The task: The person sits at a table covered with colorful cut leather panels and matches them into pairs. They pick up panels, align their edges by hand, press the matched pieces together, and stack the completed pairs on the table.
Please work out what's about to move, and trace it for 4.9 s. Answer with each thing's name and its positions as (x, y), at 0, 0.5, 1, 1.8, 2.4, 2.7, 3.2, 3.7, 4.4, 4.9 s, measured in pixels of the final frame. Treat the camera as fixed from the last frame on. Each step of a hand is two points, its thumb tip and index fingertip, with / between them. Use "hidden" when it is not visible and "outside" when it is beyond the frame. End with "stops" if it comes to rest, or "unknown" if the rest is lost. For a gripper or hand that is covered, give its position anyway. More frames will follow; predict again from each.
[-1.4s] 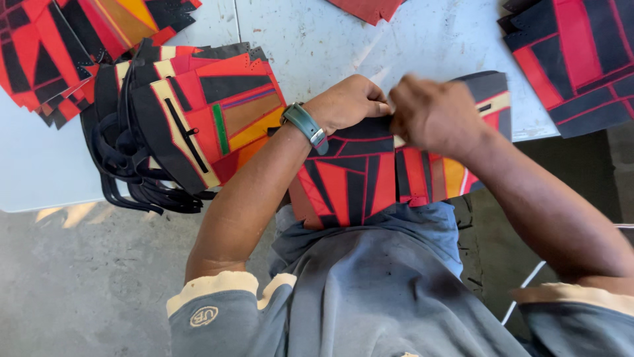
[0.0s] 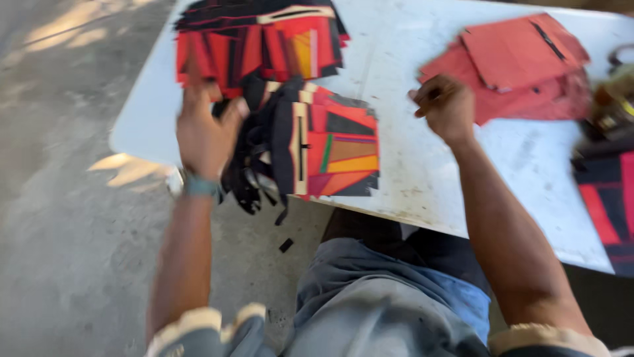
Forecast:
multicolor leather panel with zipper and green stripe: (327, 145) (327, 145) (346, 112) (416, 150) (434, 159) (434, 163) (436, 169) stops
red and black patchwork leather panel: (612, 206) (612, 206) (568, 157) (509, 228) (509, 261) (483, 261) (477, 255) stops
left hand: (244, 106)/(215, 94) (296, 176)/(274, 162) (319, 133)/(301, 127) (376, 195)/(378, 176) (410, 200)/(400, 202) (405, 210)/(407, 210) (408, 218)/(411, 216) stops
right hand: (411, 91)/(421, 96) (484, 70)/(491, 64) outside (500, 274)/(491, 272) (486, 299)/(475, 296) (467, 307)/(460, 296) (460, 300)/(452, 288) stops

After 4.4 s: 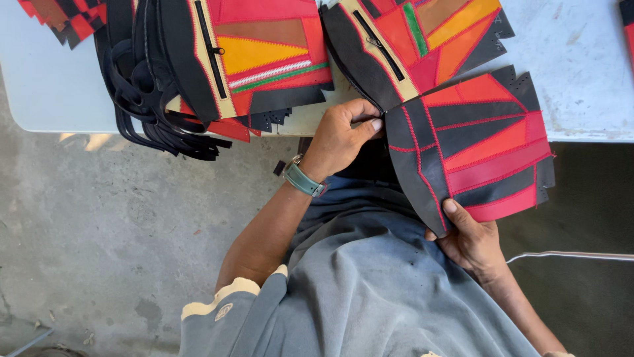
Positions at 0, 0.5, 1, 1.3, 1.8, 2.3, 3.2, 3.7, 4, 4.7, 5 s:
multicolor leather panel with zipper and green stripe: (414, 40) (416, 39) (415, 41) (413, 40) (408, 12) (404, 14) (403, 7) (400, 20) (400, 25) stops
red and black patchwork leather panel: (471, 150) (471, 150) (471, 147) (473, 148) (450, 126) (444, 124) (436, 108) (437, 113) (434, 114) (432, 116) (429, 114)
left hand: (380, 122)/(383, 120) (380, 124)/(384, 121) (380, 128)/(382, 125) (374, 123)/(379, 122) (369, 79)/(362, 101) (356, 114)/(363, 107) (346, 124)/(350, 107) (354, 125)/(359, 109) (353, 135)/(358, 119) (353, 129)/(356, 129) (343, 129)/(355, 128)
right hand: (452, 203)/(443, 190) (454, 204)/(445, 193) (444, 196)/(438, 189) (450, 198)/(446, 184) (426, 181)/(421, 183) (425, 177)/(422, 173) (408, 163)/(401, 173) (421, 168)/(413, 181) (410, 171)/(403, 179) (403, 173)/(398, 183) (399, 171)/(395, 179)

